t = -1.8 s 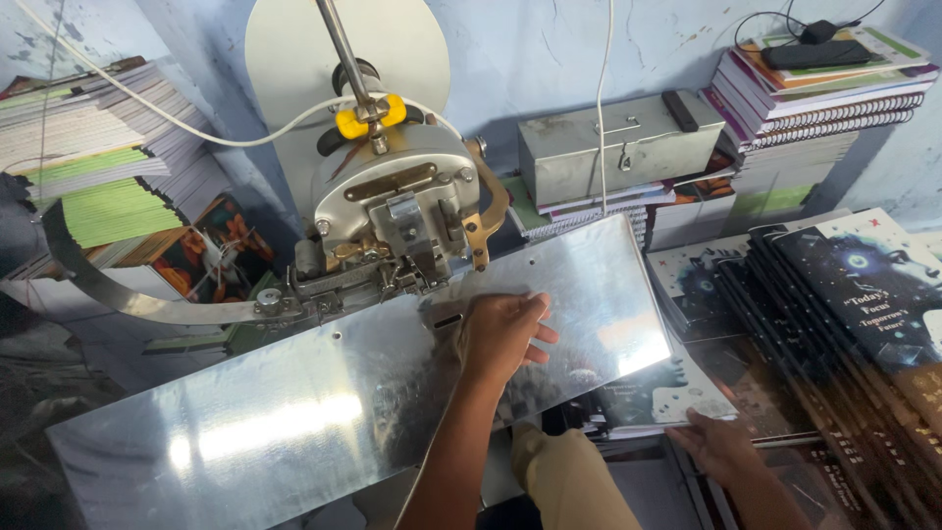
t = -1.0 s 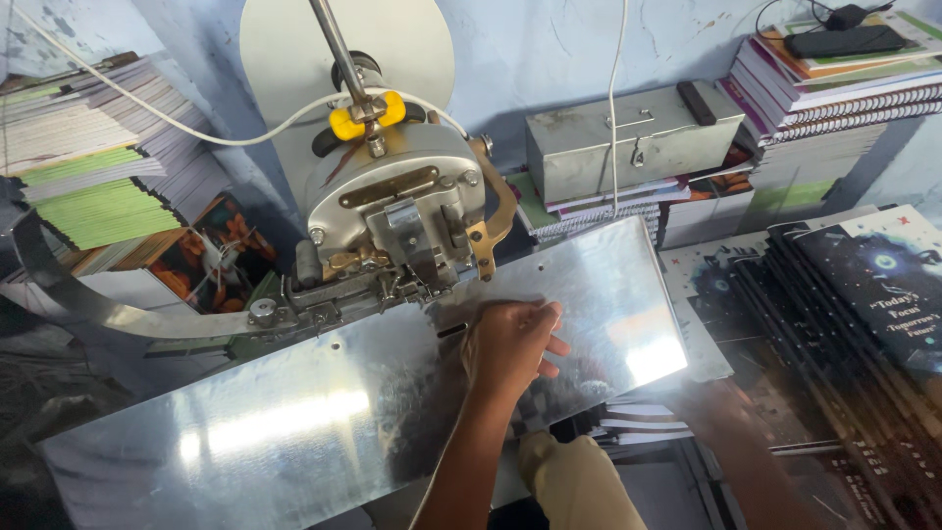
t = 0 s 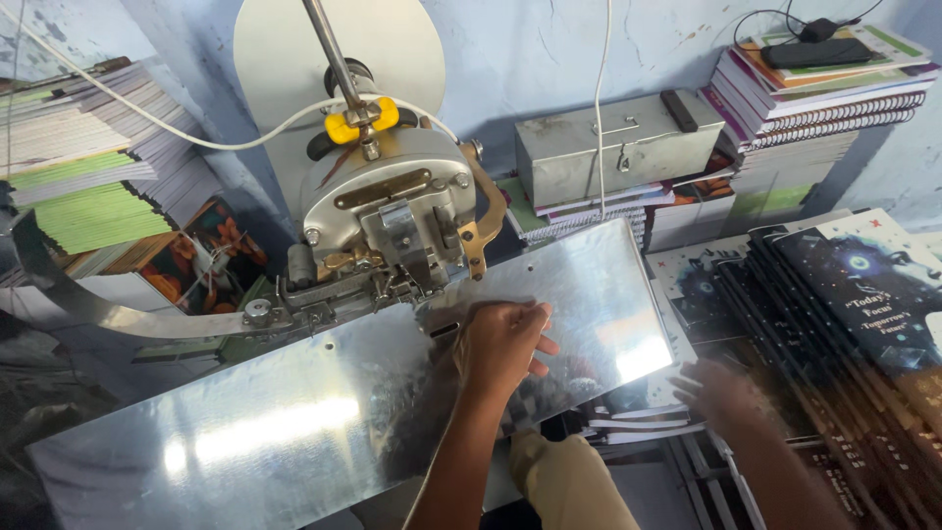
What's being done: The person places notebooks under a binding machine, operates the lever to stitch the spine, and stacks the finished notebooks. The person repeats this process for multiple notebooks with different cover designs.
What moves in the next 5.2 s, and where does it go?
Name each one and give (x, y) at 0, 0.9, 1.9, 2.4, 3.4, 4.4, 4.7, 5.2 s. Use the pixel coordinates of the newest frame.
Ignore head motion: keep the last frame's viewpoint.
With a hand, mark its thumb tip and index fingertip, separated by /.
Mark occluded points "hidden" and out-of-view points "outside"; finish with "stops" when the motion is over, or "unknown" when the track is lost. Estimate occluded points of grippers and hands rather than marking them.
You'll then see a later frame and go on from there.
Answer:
left hand: (547, 308)/(550, 322) (550, 309)/(550, 324) (553, 311)/(553, 326) (551, 334)/(547, 326) (362, 388)/(355, 368) (254, 389)/(209, 361) stops
right hand: (685, 396)/(679, 372) (686, 252)/(686, 232) (548, 269)/(550, 241) (539, 260)/(549, 244) stops

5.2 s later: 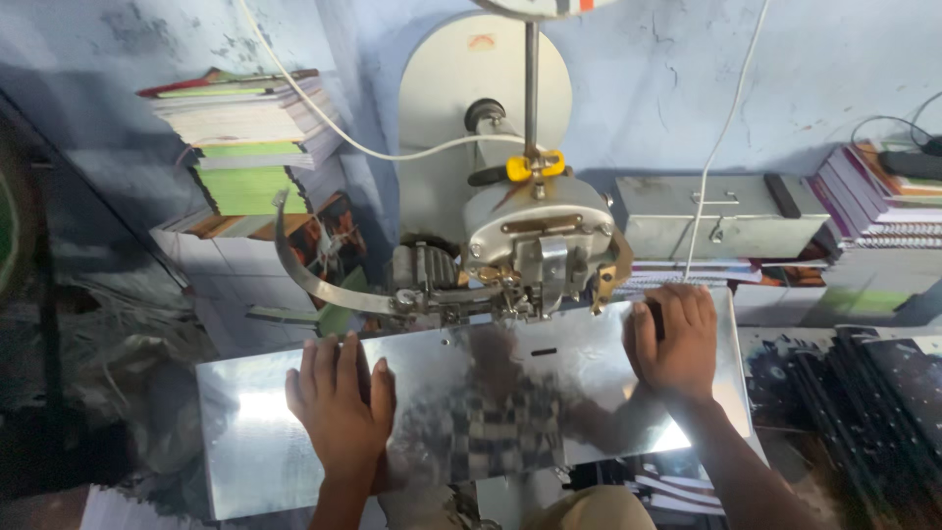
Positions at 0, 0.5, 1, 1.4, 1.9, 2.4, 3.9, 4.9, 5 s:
left hand: (380, 367)/(348, 336) (381, 362)/(349, 334) (380, 363)/(349, 335) (379, 364)/(349, 335) (378, 366)/(348, 336) (370, 367)/(341, 337) (292, 394)/(274, 355) outside outside
right hand: (642, 310)/(650, 293) (645, 307)/(653, 288) (642, 310)/(652, 292) (639, 312)/(648, 291) (609, 342)/(618, 311) (506, 389)/(496, 352) (357, 367)/(365, 335) (362, 371)/(370, 337) (364, 372)/(371, 337)

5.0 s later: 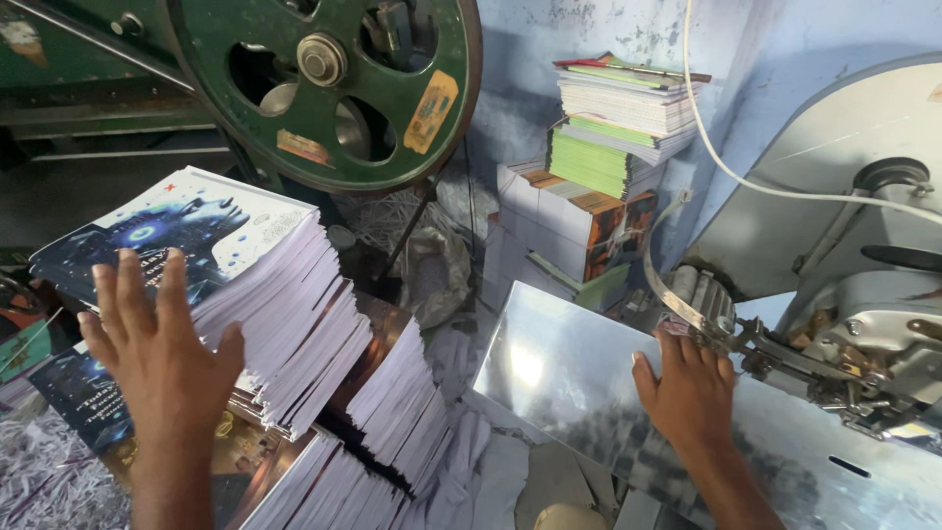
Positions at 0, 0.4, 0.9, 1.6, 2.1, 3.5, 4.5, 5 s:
notebook with blue cosmic face cover: (174, 238) (174, 241) (183, 251) (212, 271) (250, 282) (394, 301) (533, 392) (555, 393)
left hand: (238, 330)/(178, 259) (221, 320)/(188, 277) (221, 339)/(220, 289) (269, 355)/(282, 309) (326, 367)/(336, 325) (372, 404)/(365, 359) (529, 328)/(517, 272) (580, 346)/(592, 309)
right hand: (640, 357)/(659, 332) (639, 357)/(660, 332) (638, 356)/(659, 331) (637, 352)/(655, 325) (522, 350)/(527, 328) (487, 353)/(476, 332) (638, 439)/(620, 417) (652, 443)/(633, 422)

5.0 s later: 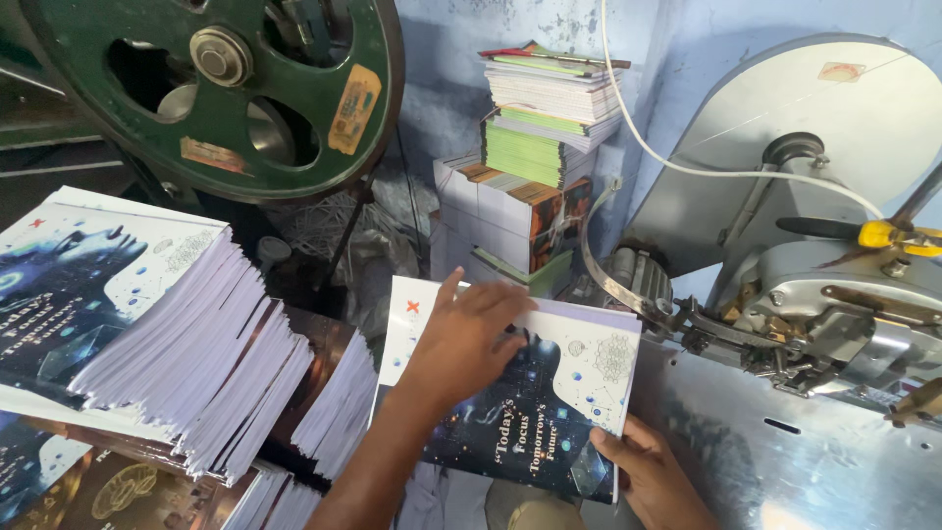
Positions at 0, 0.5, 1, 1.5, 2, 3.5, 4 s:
notebook with blue cosmic face cover: (503, 392) (509, 392) (506, 395) (513, 397) (515, 392) (444, 382) (419, 351)
left hand: (520, 344)/(529, 305) (526, 349)/(529, 322) (521, 347)/(531, 299) (513, 351)/(497, 326) (426, 311)/(417, 291) (360, 412)/(366, 386) (345, 404)/(352, 380)
right hand: (600, 431)/(582, 411) (604, 434)/(586, 409) (600, 436)/(582, 415) (608, 436)/(590, 413) (615, 431)/(596, 414) (585, 399)/(596, 322) (533, 443)/(520, 398)

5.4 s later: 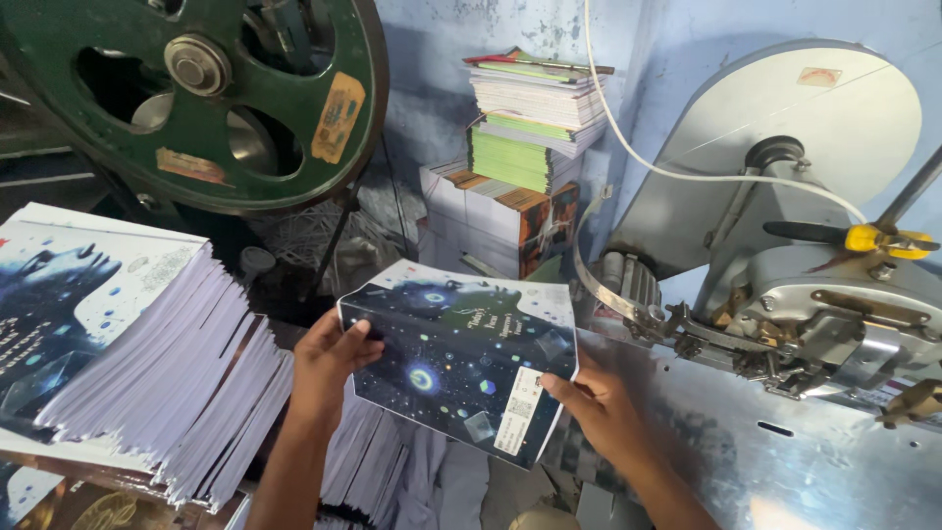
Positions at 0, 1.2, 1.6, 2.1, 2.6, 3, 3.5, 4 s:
notebook with blue cosmic face cover: (459, 358) (505, 374) (514, 380) (532, 394) (546, 399) (571, 407) (604, 420) (628, 423)
left hand: (363, 324)/(370, 310) (437, 296)/(418, 276) (446, 302)/(424, 284) (470, 312)/(457, 279) (486, 317)/(473, 284) (511, 322)/(497, 290) (540, 330)/(525, 297) (562, 336)/(546, 302)
right hand: (550, 383)/(536, 376) (576, 358)/(612, 356) (590, 364)/(621, 367) (620, 384)/(651, 364) (636, 391)/(657, 348) (666, 404)/(691, 359) (701, 416)/(724, 371) (731, 424)/(756, 384)

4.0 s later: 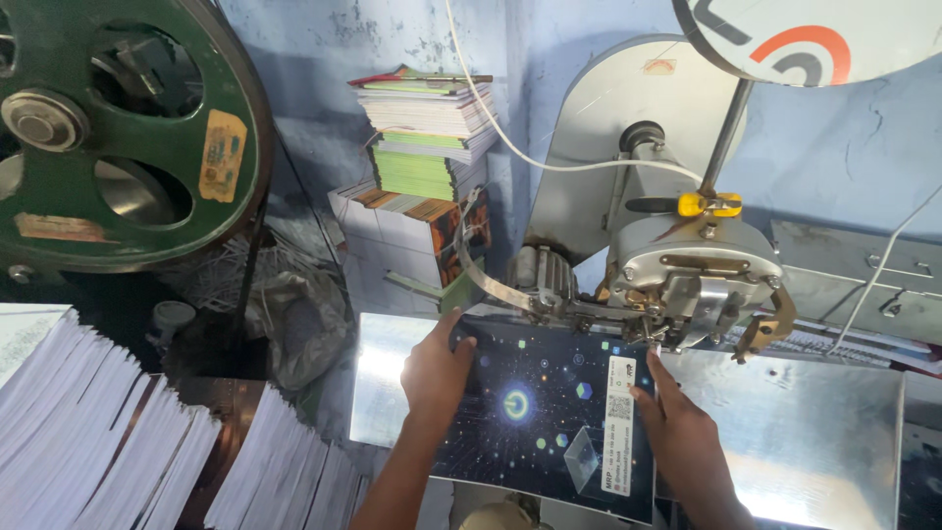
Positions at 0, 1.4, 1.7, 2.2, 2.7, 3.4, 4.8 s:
notebook with blue cosmic face cover: (545, 414) (589, 418) (589, 417) (592, 418) (593, 417) (608, 420) (681, 434)
left hand: (473, 341)/(455, 310) (511, 352)/(492, 319) (512, 352)/(491, 319) (515, 352)/(496, 317) (516, 352)/(490, 311) (522, 361)/(514, 333) (591, 372)/(580, 345)
right hand: (635, 395)/(652, 354) (703, 363)/(697, 352) (700, 361)/(693, 350) (704, 363)/(697, 351) (703, 359)/(697, 347) (716, 363)/(708, 342) (712, 371)/(726, 343)

